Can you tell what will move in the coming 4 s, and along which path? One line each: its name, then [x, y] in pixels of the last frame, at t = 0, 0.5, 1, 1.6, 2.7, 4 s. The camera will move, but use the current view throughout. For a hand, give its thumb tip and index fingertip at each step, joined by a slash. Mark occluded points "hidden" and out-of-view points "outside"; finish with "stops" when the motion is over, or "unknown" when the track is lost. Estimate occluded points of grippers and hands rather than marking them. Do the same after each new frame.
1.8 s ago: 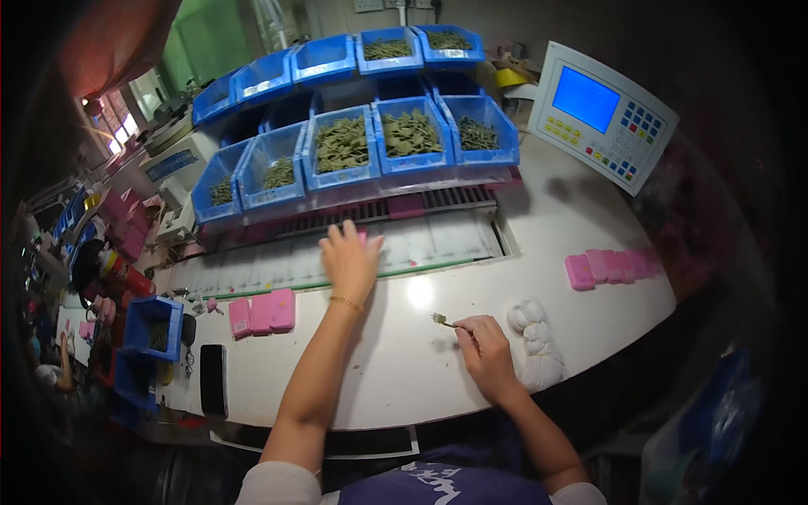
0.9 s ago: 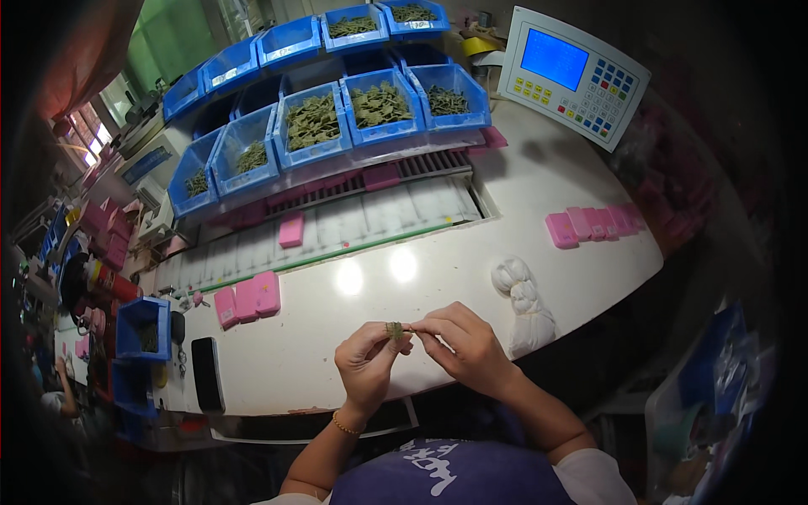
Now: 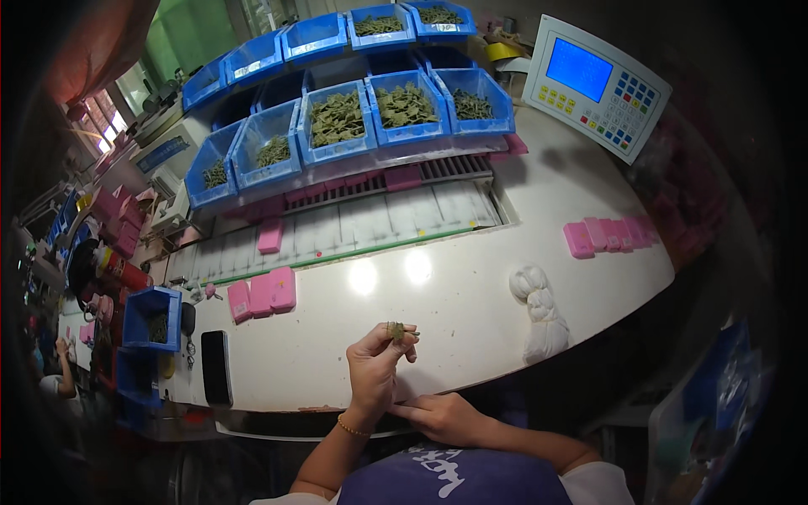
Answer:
green wax piece with stem: [398, 331] [405, 333] [428, 289] hidden hidden hidden
pink rubber mold with blue core: [283, 289] [283, 289] [283, 289] [356, 273] [428, 339] [426, 345]
pink rubber mold with yellow core: [260, 295] [260, 295] [260, 295] [330, 281] [361, 281] [361, 281]
pink rubber mold with label: [239, 300] [239, 300] [242, 289] [308, 282] [335, 285] [335, 285]
left hand: [406, 334]/[411, 330] [414, 338]/[418, 330] [254, 290]/[234, 281] [338, 305]/[314, 278] [435, 361]/[424, 314] [420, 370]/[415, 333]
right hand: [410, 419]/[401, 411] [430, 342]/[426, 324] [452, 300]/[453, 289] [420, 136]/[424, 106] [438, 332]/[411, 321] [426, 358]/[424, 331]

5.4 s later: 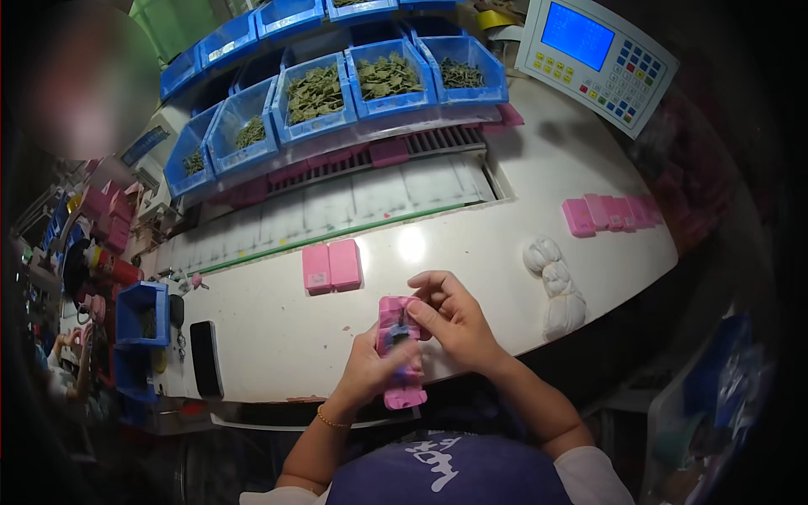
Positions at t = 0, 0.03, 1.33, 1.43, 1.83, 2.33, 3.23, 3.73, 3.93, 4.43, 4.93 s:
pink rubber mold with blue core: [400, 350] [401, 350] [399, 345] [398, 344] [394, 342] [383, 342] [386, 335] [427, 332] [427, 343] [334, 324] [253, 230]
green wax piece with stem: [399, 336] [399, 337] [423, 305] [430, 287] [428, 279] [428, 279] [428, 279] [428, 279] [428, 279] [424, 276] [447, 284]
white knotted cloth pouch: [555, 287] [555, 287] [555, 287] [555, 287] [555, 287] [500, 290] [510, 307] [534, 288] stops
left hand: [404, 341]/[413, 330] [423, 355]/[420, 334] [407, 365]/[400, 346] [404, 357]/[401, 343] [361, 311]/[390, 312] [355, 311]/[389, 318] [357, 314]/[386, 313] [415, 347]/[413, 327] [415, 352]/[414, 336] [340, 340]/[323, 327] [275, 234]/[256, 235]
right hand: [409, 310]/[405, 287] [412, 304]/[412, 282] [437, 315]/[430, 306] [449, 282]/[448, 275] [388, 374]/[404, 386] [501, 322]/[488, 298] [506, 344]/[482, 312] [427, 357]/[422, 328] [424, 368]/[424, 339] [444, 286]/[447, 275] [465, 293]/[465, 289]

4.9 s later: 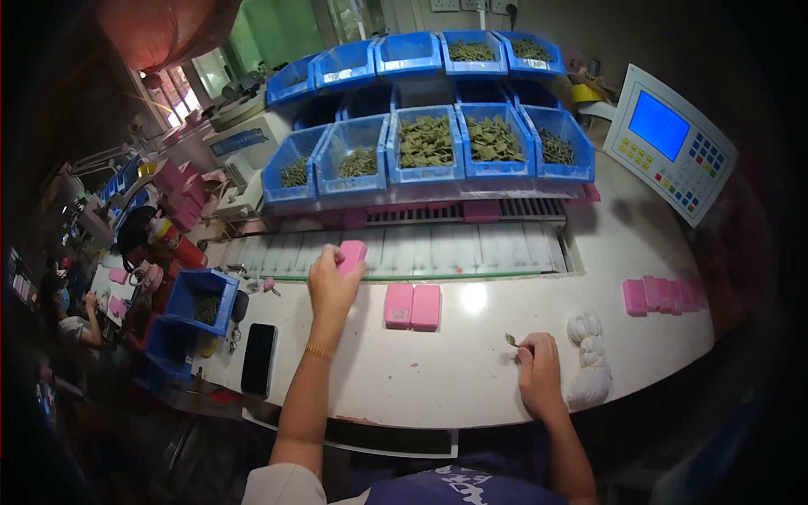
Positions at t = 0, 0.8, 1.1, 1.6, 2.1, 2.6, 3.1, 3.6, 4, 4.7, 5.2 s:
pink rubber mold with blue core: [351, 256] [312, 231] [312, 231] [324, 233] [335, 236] [336, 245] [311, 241] [312, 262] stops
green wax piece with stem: [513, 341] [384, 250] [379, 226] [467, 255] [527, 304] [527, 304] [527, 304] [525, 303] [487, 362] [470, 389] [474, 414]
left hand: [362, 262]/[343, 259] [310, 229]/[303, 220] [326, 229]/[318, 216] [338, 251]/[332, 242] [319, 240]/[306, 226] [324, 250]/[312, 240] [322, 244]/[304, 233] [382, 337]/[386, 337] [485, 374]/[488, 365] [474, 393]/[476, 392] [473, 411]/[474, 412]
right hand: [525, 351]/[526, 348] [398, 254]/[389, 244] [378, 224]/[375, 219] [483, 266]/[485, 266] [688, 214]/[714, 215] [697, 183]/[726, 182] [578, 322]/[578, 303] [540, 315]/[544, 300] [504, 368]/[509, 362] [486, 403]/[492, 399] [486, 416]/[502, 429]

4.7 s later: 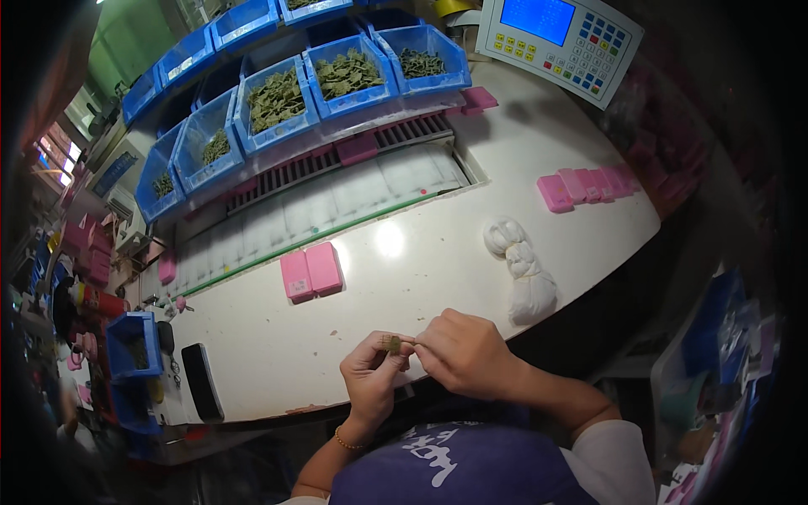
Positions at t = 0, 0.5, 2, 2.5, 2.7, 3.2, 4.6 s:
pink rubber mold with yellow core: [323, 268] [323, 268] [324, 263] [358, 304] [368, 339] [399, 341] [363, 344]
pink rubber mold with label: [297, 275] [297, 275] [310, 275] [316, 286] stops
green wax piece with stem: [394, 343] [412, 368] hidden hidden hidden hidden hidden
white knotted cloth pouch: [521, 269] [521, 269] [521, 269] [521, 269] [521, 269] [521, 269] [504, 259]
left hand: [406, 344]/[408, 342] [413, 363]/[414, 365] [342, 295]/[305, 251] [344, 329]/[327, 291] [391, 357]/[382, 318] [402, 356]/[383, 328] [334, 302]/[378, 305]
right hand: [422, 351]/[426, 345] [431, 363]/[454, 372] [360, 103]/[358, 83] [385, 328]/[352, 262] [404, 371]/[365, 318] [417, 323]/[384, 319] [516, 275]/[510, 237]

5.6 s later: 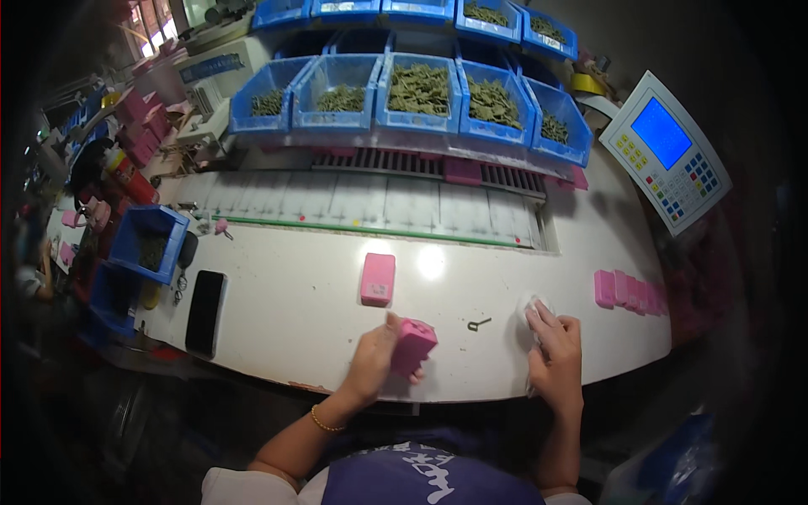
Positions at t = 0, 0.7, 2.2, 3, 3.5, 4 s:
pink rubber mold with yellow core: [412, 347] [329, 313] [303, 292] stops
pink rubber mold with label: [377, 279] [377, 279] [430, 344] [411, 374] [392, 352] [409, 369]
white knotted cloth pouch: [534, 331] [548, 331] [548, 331] [548, 331] [545, 308] [460, 342]
left hand: [399, 317]/[423, 333] [337, 303]/[326, 296] [442, 383]/[439, 361] [394, 336]/[420, 352] [375, 306]/[412, 327] [398, 313]/[427, 328]
right hand: [532, 351]/[527, 319] [369, 285]/[392, 253] [464, 318]/[429, 328] [422, 371]/[424, 347] [532, 327]/[547, 298] [452, 374]/[437, 347]

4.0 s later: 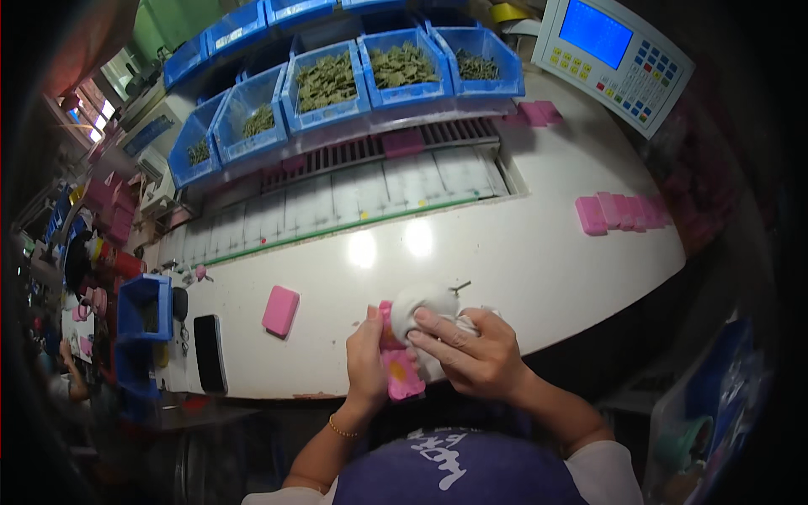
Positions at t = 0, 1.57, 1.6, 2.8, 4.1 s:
pink rubber mold with label: [398, 357] [425, 345] [426, 349] [373, 330] [373, 330]
white knotted cloth pouch: [432, 321] [558, 268] stops
row of pink rubber molds: [621, 212] [621, 212] [621, 212] [610, 225] [363, 247]
left hand: [367, 307]/[404, 313] [421, 348]/[422, 334] [421, 350]/[422, 337] [575, 253]/[583, 203] [289, 285]/[261, 257]
right hand: [438, 354]/[408, 332] [440, 357]/[441, 340] [439, 364]/[440, 348] [632, 217]/[637, 206] [476, 243]/[452, 223]

